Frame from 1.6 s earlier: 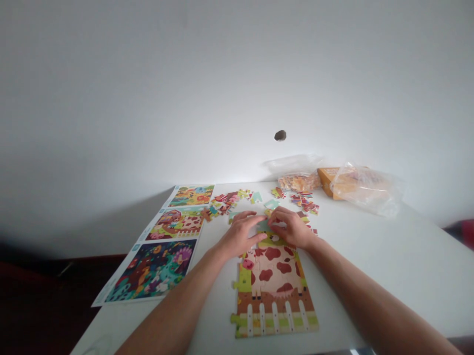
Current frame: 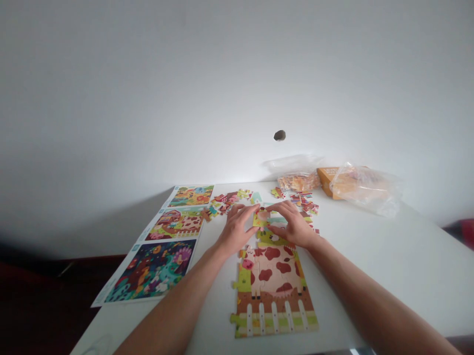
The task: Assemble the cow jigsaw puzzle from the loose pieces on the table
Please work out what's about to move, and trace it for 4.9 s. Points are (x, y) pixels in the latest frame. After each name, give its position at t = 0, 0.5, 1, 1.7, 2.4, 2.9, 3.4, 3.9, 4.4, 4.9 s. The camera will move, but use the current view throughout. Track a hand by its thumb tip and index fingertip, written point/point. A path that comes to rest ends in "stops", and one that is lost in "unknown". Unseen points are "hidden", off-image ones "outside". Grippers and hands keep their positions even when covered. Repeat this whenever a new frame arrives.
green and peach puzzle piece: (261, 218) (278, 206) (286, 204) (281, 207) (281, 207) hidden hidden hidden hidden hidden
left hand: (257, 226)/(260, 206) (246, 219)/(248, 210) (244, 219)/(244, 211) (242, 218)/(234, 207) (242, 216)/(241, 203) (256, 230)/(261, 218) (256, 230)/(262, 219) (256, 231)/(262, 219) (257, 231)/(264, 223) (258, 231)/(264, 223)
right hand: (270, 226)/(265, 209) (281, 211)/(283, 205) (290, 209)/(292, 206) (286, 210)/(288, 209) (287, 209)/(287, 203) (276, 214)/(276, 201) (274, 213)/(275, 201) (277, 209)/(278, 200) (284, 203)/(286, 201) (284, 205)/(283, 201)

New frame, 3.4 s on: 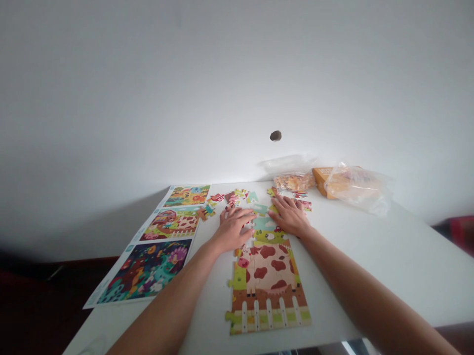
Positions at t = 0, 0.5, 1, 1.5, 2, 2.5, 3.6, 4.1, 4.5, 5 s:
red and orange roof puzzle piece: hidden hidden hidden hidden (272, 197) (272, 197) (272, 197) (274, 205) (275, 205) (255, 227)
left hand: (252, 230)/(258, 218) (253, 230)/(258, 219) (253, 230)/(261, 223) (254, 230)/(260, 223) (254, 230)/(260, 223) (254, 229)/(260, 223) (254, 229)/(261, 222) (253, 227)/(260, 221) (245, 221)/(254, 217) (253, 220)/(258, 214)
right hand: (270, 212)/(271, 201) (273, 209)/(274, 200) (280, 203)/(282, 200) (280, 205)/(279, 200) (281, 204)/(282, 203) (278, 207)/(277, 199) (270, 212)/(266, 204) (275, 209)/(276, 207) (279, 206)/(275, 197) (264, 224)/(259, 208)

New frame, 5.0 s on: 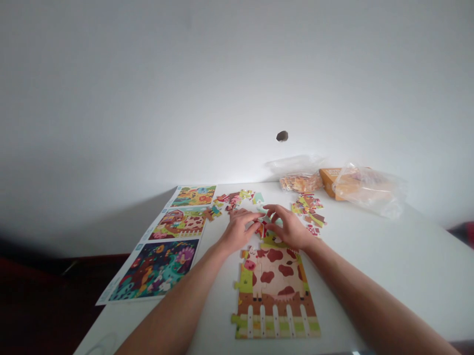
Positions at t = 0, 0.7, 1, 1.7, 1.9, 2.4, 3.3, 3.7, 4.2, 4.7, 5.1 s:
red and orange roof puzzle piece: (261, 229) (261, 226) (253, 222) (252, 224) (252, 223) (250, 219) (250, 216) (248, 215) (255, 216) (264, 214) (265, 213)
yellow-green patterned puzzle piece: hidden hidden hidden hidden hidden hidden hidden hidden (297, 208) (295, 207) (283, 201)
left hand: (258, 222)/(264, 215) (257, 221)/(260, 212) (248, 217)/(254, 213) (247, 219)/(251, 215) (250, 221)/(253, 214) (251, 224)/(253, 210) (249, 220)/(254, 210) (246, 217)/(247, 209) (251, 222)/(256, 218) (257, 230)/(263, 225) (257, 232)/(265, 228)
right hand: (270, 226)/(264, 209) (269, 221)/(266, 218) (272, 226)/(265, 217) (268, 237)/(264, 222) (268, 237)/(264, 223) (268, 237)/(264, 224) (267, 237)/(265, 224) (268, 236)/(264, 224) (268, 236)/(264, 224) (290, 211)/(299, 201) (287, 214)/(280, 203)

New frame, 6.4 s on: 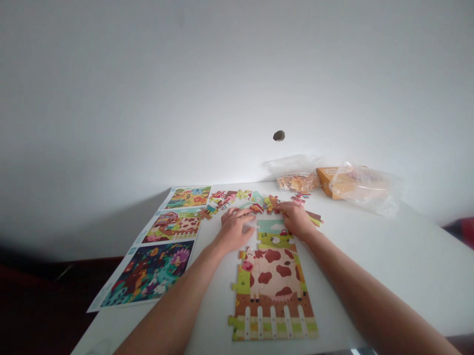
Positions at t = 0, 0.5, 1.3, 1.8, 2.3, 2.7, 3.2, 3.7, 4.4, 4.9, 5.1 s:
right hand: (286, 214)/(274, 211) (291, 211)/(290, 199) (296, 209)/(291, 195) (299, 205)/(299, 196) (288, 199)/(291, 194) (303, 198)/(301, 191) (306, 215)/(309, 208) (303, 208)/(307, 205) (296, 205)/(298, 200) (277, 217)/(271, 207) (275, 218)/(272, 208)

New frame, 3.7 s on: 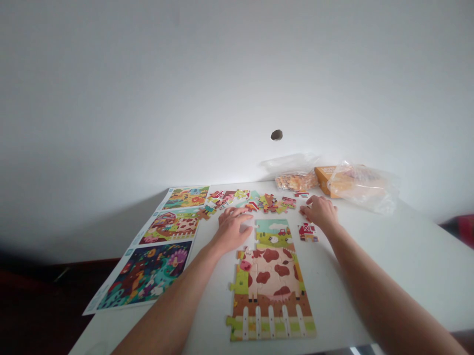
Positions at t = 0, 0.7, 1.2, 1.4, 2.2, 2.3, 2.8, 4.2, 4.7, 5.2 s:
teal and brown puzzle piece: (204, 212) (204, 212) (204, 212) (204, 212) (204, 212) (204, 212) hidden (240, 216) (241, 221) hidden
left hand: (249, 227)/(254, 219) (249, 227)/(254, 219) (250, 227)/(255, 219) (250, 227)/(255, 219) (248, 226)/(252, 217) (248, 226)/(251, 217) (234, 215)/(230, 207) (238, 220)/(242, 210) (242, 222)/(243, 213) (244, 217)/(240, 205)
right hand: (302, 207)/(306, 204) (294, 204)/(297, 200) (276, 216)/(270, 206) (274, 218)/(270, 208) (280, 212)/(274, 205) (277, 213)/(272, 207) (272, 219)/(267, 210) (274, 218)/(272, 212) (268, 235)/(264, 224) (268, 235)/(264, 224)

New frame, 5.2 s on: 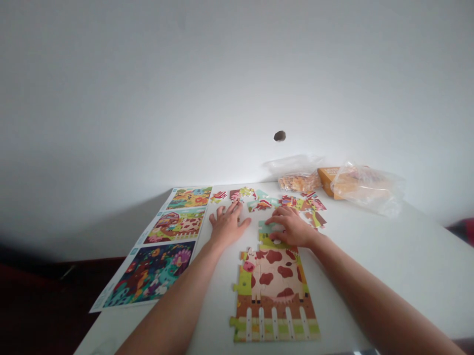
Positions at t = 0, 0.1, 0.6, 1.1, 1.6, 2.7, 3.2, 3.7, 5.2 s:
brown puzzle piece with pink pig: (236, 195) (235, 196) (236, 202) (240, 206) stops
red and yellow barn puzzle piece: hidden hidden hidden (234, 218) (244, 223) (249, 233) (247, 236) (255, 238) hidden
left hand: (247, 218)/(243, 205) (247, 218)/(244, 207) (229, 216)/(235, 214) (228, 223)/(239, 212) (234, 224)/(249, 214) (249, 233)/(262, 228) (230, 220)/(244, 214) (257, 238)/(270, 234) (262, 246)/(271, 234)
right hand: (271, 236)/(266, 225) (271, 236)/(267, 224) (272, 235)/(268, 224) (272, 235)/(268, 224) (272, 236)/(267, 223) (273, 235)/(268, 222) (274, 235)/(269, 222) (274, 234)/(268, 224) (311, 203)/(306, 200)

